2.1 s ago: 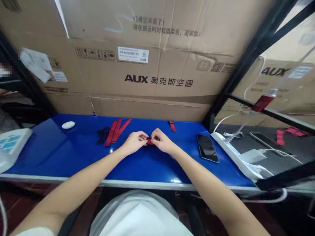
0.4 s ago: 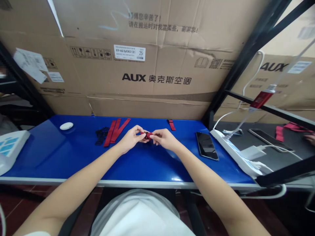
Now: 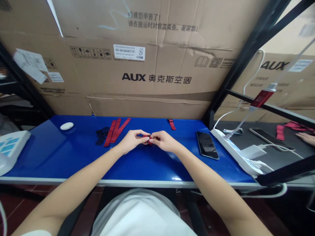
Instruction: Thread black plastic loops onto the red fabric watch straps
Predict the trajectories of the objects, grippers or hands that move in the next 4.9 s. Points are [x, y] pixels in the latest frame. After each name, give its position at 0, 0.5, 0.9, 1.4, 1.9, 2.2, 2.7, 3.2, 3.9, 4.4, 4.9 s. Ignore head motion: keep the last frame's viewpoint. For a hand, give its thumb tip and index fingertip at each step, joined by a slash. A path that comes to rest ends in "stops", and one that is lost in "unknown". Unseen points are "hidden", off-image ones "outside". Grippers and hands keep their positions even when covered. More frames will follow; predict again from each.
left hand: [149, 139]/[150, 135] [150, 141]/[151, 136] [149, 139]/[150, 133] [148, 139]/[146, 133] [147, 139]/[146, 133] [147, 137]/[144, 133] [142, 137]/[140, 134] [147, 148]/[150, 145] [144, 142]/[142, 131] stops
right hand: [150, 140]/[152, 144] [151, 140]/[152, 142] [149, 137]/[152, 137] [147, 139]/[148, 132] [147, 139]/[146, 128] [148, 139]/[147, 131] [152, 141]/[150, 135] [153, 135]/[154, 129] [146, 144]/[150, 131] [146, 143]/[150, 131] unknown

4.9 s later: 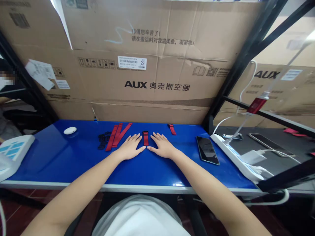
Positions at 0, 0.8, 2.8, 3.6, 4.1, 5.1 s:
red fabric watch strap: [146, 138] [146, 139] [170, 131] stops
red fabric watch strap: [123, 133] [125, 130] [163, 147] stops
left hand: [145, 147]/[142, 137] [138, 139]/[130, 132] [106, 137]/[101, 136] [144, 139]/[142, 136] [145, 141]/[145, 137] [143, 139]/[143, 136]

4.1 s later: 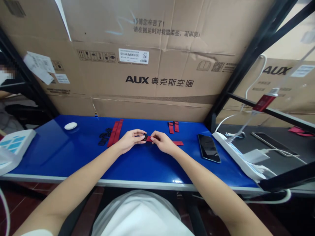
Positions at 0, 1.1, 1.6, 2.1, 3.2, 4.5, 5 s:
red fabric watch strap: [165, 142] [165, 142] [167, 142] [166, 142] [164, 141] [159, 138] [157, 139]
left hand: [146, 137]/[145, 133] [144, 135]/[144, 132] [112, 128]/[105, 129] unknown
right hand: [151, 138]/[152, 140] [152, 139]/[152, 141] [153, 140]/[153, 142] [152, 140]/[152, 142] [151, 140]/[153, 141] [157, 132]/[159, 133] [153, 136]/[156, 137]

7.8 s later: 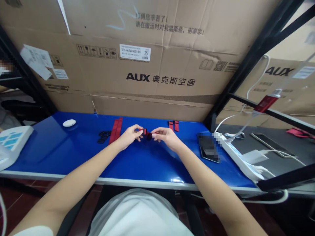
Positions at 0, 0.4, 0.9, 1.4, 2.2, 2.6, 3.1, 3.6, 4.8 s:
red fabric watch strap: [147, 133] [150, 138] [151, 139] [149, 138] [148, 137] [149, 133] [151, 135] [147, 136] [145, 132]
left hand: [145, 131]/[143, 131] [150, 135]/[146, 132] [149, 136]/[149, 134] [150, 139]/[151, 135] [151, 138]/[152, 135] [150, 137]/[148, 131] [149, 137]/[147, 131] [144, 135]/[143, 132] [143, 141]/[141, 131]
right hand: [153, 136]/[152, 134] [150, 138]/[153, 142] [152, 138]/[155, 142] [151, 140]/[154, 144] [150, 138]/[153, 138] [149, 140]/[150, 131] [150, 139]/[151, 132] [149, 141]/[148, 134] [146, 141]/[151, 130]

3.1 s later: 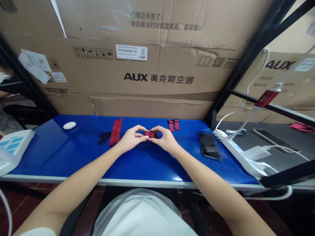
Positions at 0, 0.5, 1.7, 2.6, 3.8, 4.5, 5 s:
red fabric watch strap: [150, 134] [147, 136] [145, 132] [145, 132] [152, 128] [170, 126] [170, 126]
red fabric watch strap: [118, 130] [118, 130] [118, 130] [118, 130] [118, 130] [145, 138] [154, 136]
left hand: [148, 137]/[147, 131] [144, 135]/[142, 132] [143, 141]/[141, 131] unknown
right hand: [149, 138]/[151, 132] [149, 140]/[148, 134] [146, 141]/[150, 130] [146, 141]/[150, 130] [151, 139]/[150, 133] [152, 142]/[147, 137] [160, 136]/[157, 136]

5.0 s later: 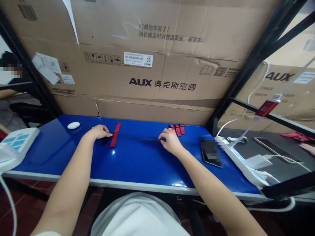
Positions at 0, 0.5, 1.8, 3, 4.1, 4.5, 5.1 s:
red fabric watch strap: [157, 140] [157, 141] [148, 136] [145, 131] [144, 134] [142, 135] [144, 138]
black plastic loop: hidden hidden [137, 122] [141, 131] hidden hidden hidden
black plastic buckle loop: hidden hidden hidden hidden [135, 130] [142, 134] hidden
left hand: [112, 136]/[108, 134] [110, 136]/[106, 134] [138, 125]/[133, 124] [143, 134]/[143, 137] [137, 129]/[138, 127] [142, 135]/[143, 132] [141, 137]/[143, 134]
right hand: [162, 140]/[159, 140] [149, 147]/[148, 142] [144, 132]/[146, 134] [146, 130]/[147, 129] [144, 134]/[146, 135] [144, 133]/[145, 132] [146, 137]/[148, 138]

